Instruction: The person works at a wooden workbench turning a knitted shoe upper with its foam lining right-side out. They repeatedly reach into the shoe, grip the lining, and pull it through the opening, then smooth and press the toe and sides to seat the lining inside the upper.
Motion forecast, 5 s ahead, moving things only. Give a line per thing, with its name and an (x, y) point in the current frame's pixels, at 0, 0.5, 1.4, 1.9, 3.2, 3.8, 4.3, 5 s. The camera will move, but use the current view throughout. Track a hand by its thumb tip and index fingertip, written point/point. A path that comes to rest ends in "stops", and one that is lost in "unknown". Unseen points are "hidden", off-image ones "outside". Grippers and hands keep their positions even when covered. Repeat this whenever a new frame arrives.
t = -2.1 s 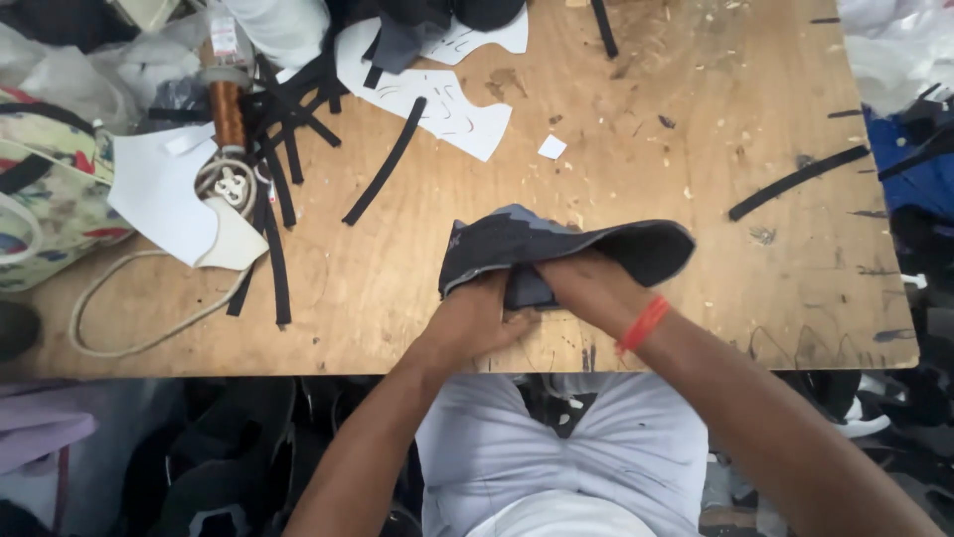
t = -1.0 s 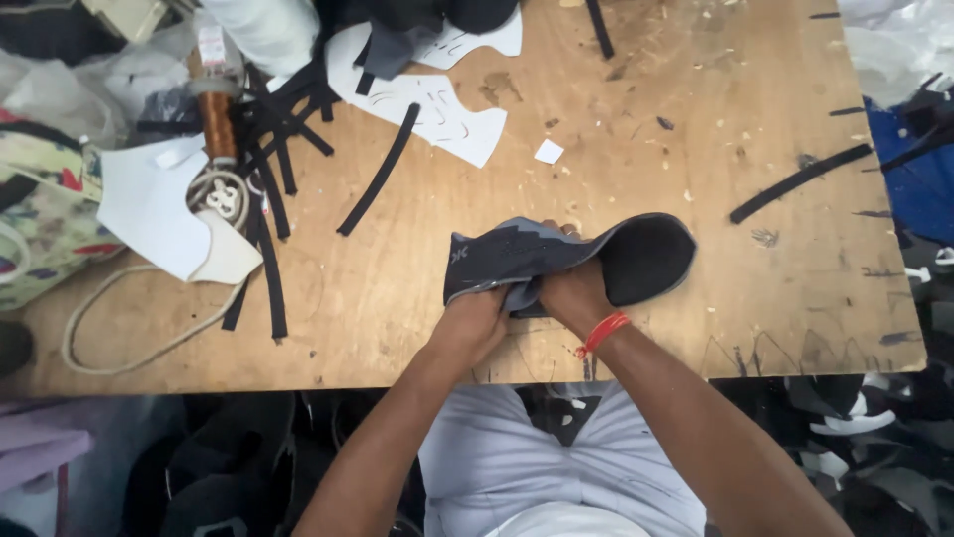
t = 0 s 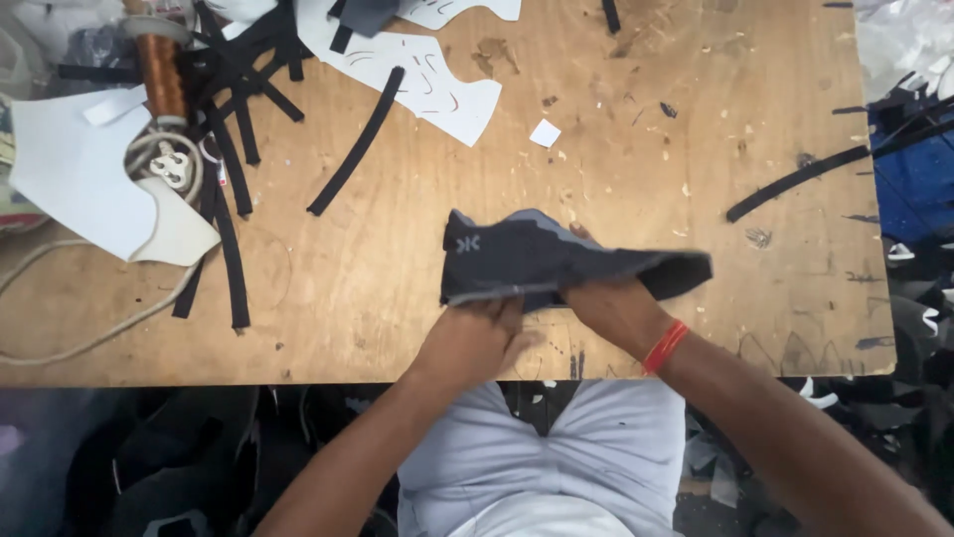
black knitted shoe upper with grey logo: (549, 264) (543, 254) (556, 247) (593, 272) hidden hidden hidden hidden
black knitted shoe upper with grey trim: (367, 12) (367, 12) (367, 12) (367, 12) (367, 12) outside (584, 408) (623, 421)
left hand: (536, 335)/(510, 287) (563, 349)/(539, 279) (466, 280)/(460, 213) (558, 386)/(544, 309) (276, 170)/(254, 162) outside (466, 397)/(492, 363) (544, 236)/(560, 133)
right hand: (571, 280)/(552, 257) (550, 320)/(534, 303) (510, 323)/(491, 285) (608, 284)/(589, 256) (615, 313)/(621, 298) (616, 311)/(629, 297) (638, 322)/(623, 272) (620, 277)/(600, 230)

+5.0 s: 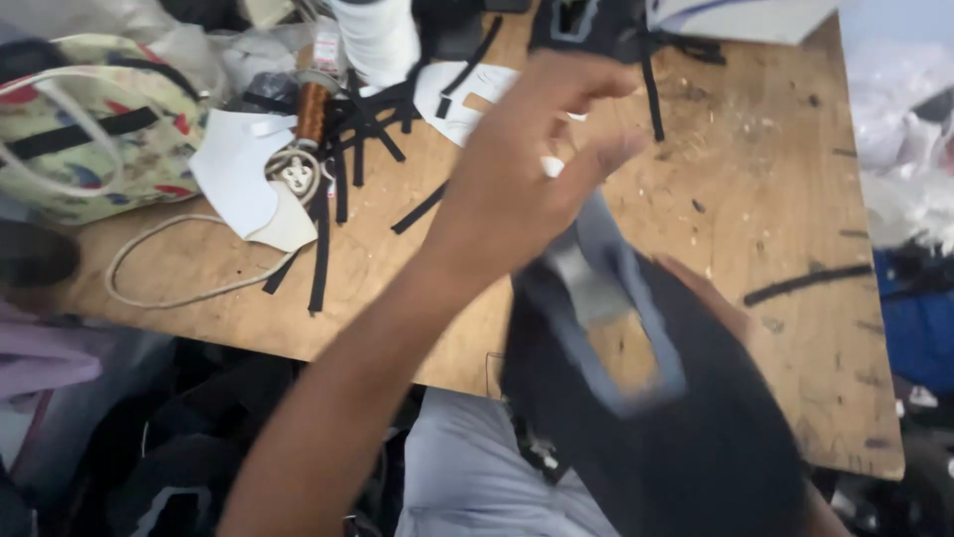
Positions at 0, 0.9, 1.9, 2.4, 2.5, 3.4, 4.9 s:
black knitted shoe upper with grey trim: (648, 395) (546, 254) (562, 271) (548, 240) (564, 249) (576, 313) (560, 302)
left hand: (620, 210)/(642, 145) (544, 303)/(530, 264) (554, 321)/(543, 296) (575, 328)/(558, 296) (576, 320)/(558, 289) (601, 330)/(607, 293) (545, 331)/(549, 315)
right hand: (650, 301)/(637, 266) (575, 276)/(574, 262) (581, 296)/(580, 292) (558, 283)/(567, 278) (562, 280)/(569, 276) (583, 316)/(582, 281) (576, 335)/(563, 307)

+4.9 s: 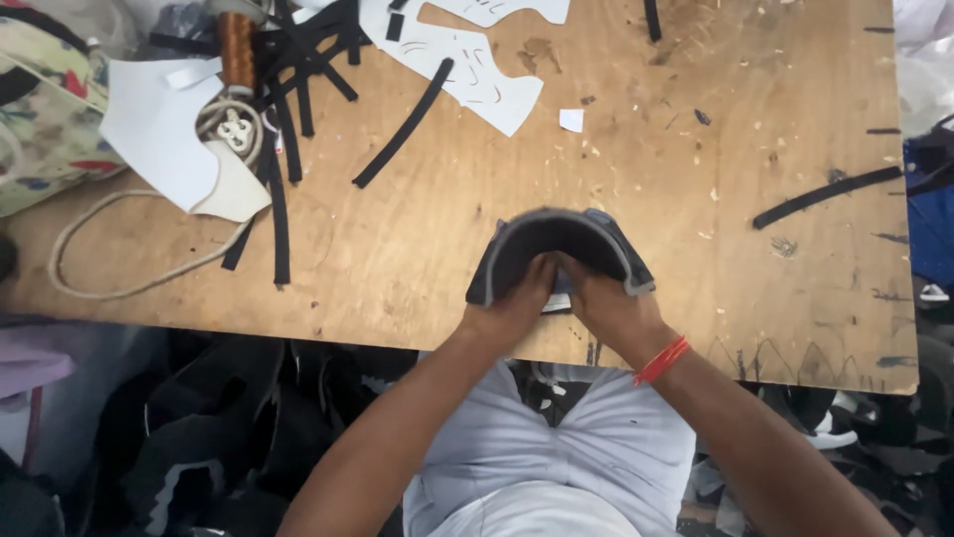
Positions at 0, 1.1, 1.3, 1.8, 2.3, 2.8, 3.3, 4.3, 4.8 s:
black knitted shoe upper with grey trim: (558, 246) (603, 258) (608, 248) (613, 247) (525, 253) (541, 259) (548, 246) (532, 261) (560, 260)
left hand: (542, 276)/(547, 257) (556, 322)/(571, 308) (555, 299)/(569, 277) (633, 289)/(639, 252) (526, 250)/(526, 228) (561, 269)/(555, 234) (551, 242)/(559, 216) (534, 289)/(530, 239) (557, 317)/(561, 280)
right hand: (577, 282)/(561, 251) (589, 257)/(582, 226) (604, 256)/(596, 241) (581, 278)/(575, 254) (560, 275)/(554, 248) (593, 272)/(580, 251) (569, 281)/(572, 269) (550, 302)/(547, 281) (531, 283)/(522, 243)

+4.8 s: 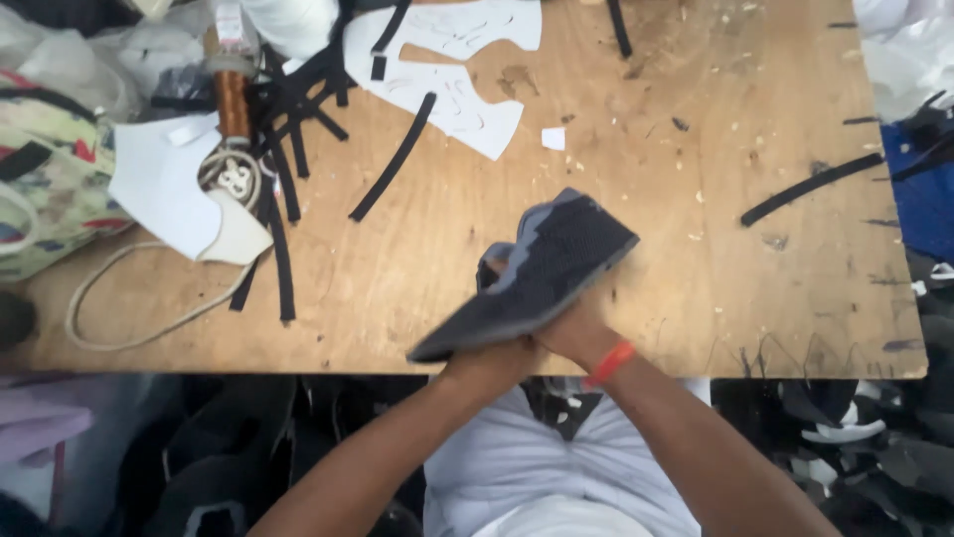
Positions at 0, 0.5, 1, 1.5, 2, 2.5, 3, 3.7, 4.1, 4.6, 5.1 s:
black knitted shoe upper with grey trim: (537, 279) (481, 286) (532, 276) (571, 261) (576, 262) (576, 265) (569, 280) (575, 283) (569, 291) (584, 273) (583, 279)
left hand: (540, 334)/(540, 298) (532, 332)/(547, 296) (530, 304)/(525, 262) (511, 289)/(509, 256) (514, 295)/(516, 262) (522, 311)/(519, 282) (512, 320)/(516, 296) (508, 336)/(517, 303) (543, 351)/(533, 297) (556, 393)/(558, 324) (565, 396)/(553, 326)
right hand: (512, 304)/(499, 267) (547, 254)/(525, 205) (533, 378)/(513, 376) (565, 280)/(537, 253) (537, 263)/(541, 234) (554, 265)/(543, 241) (565, 291)/(555, 264) (542, 329)/(536, 267) (546, 387)/(545, 314) (574, 285)/(562, 261) (531, 329)/(512, 309)

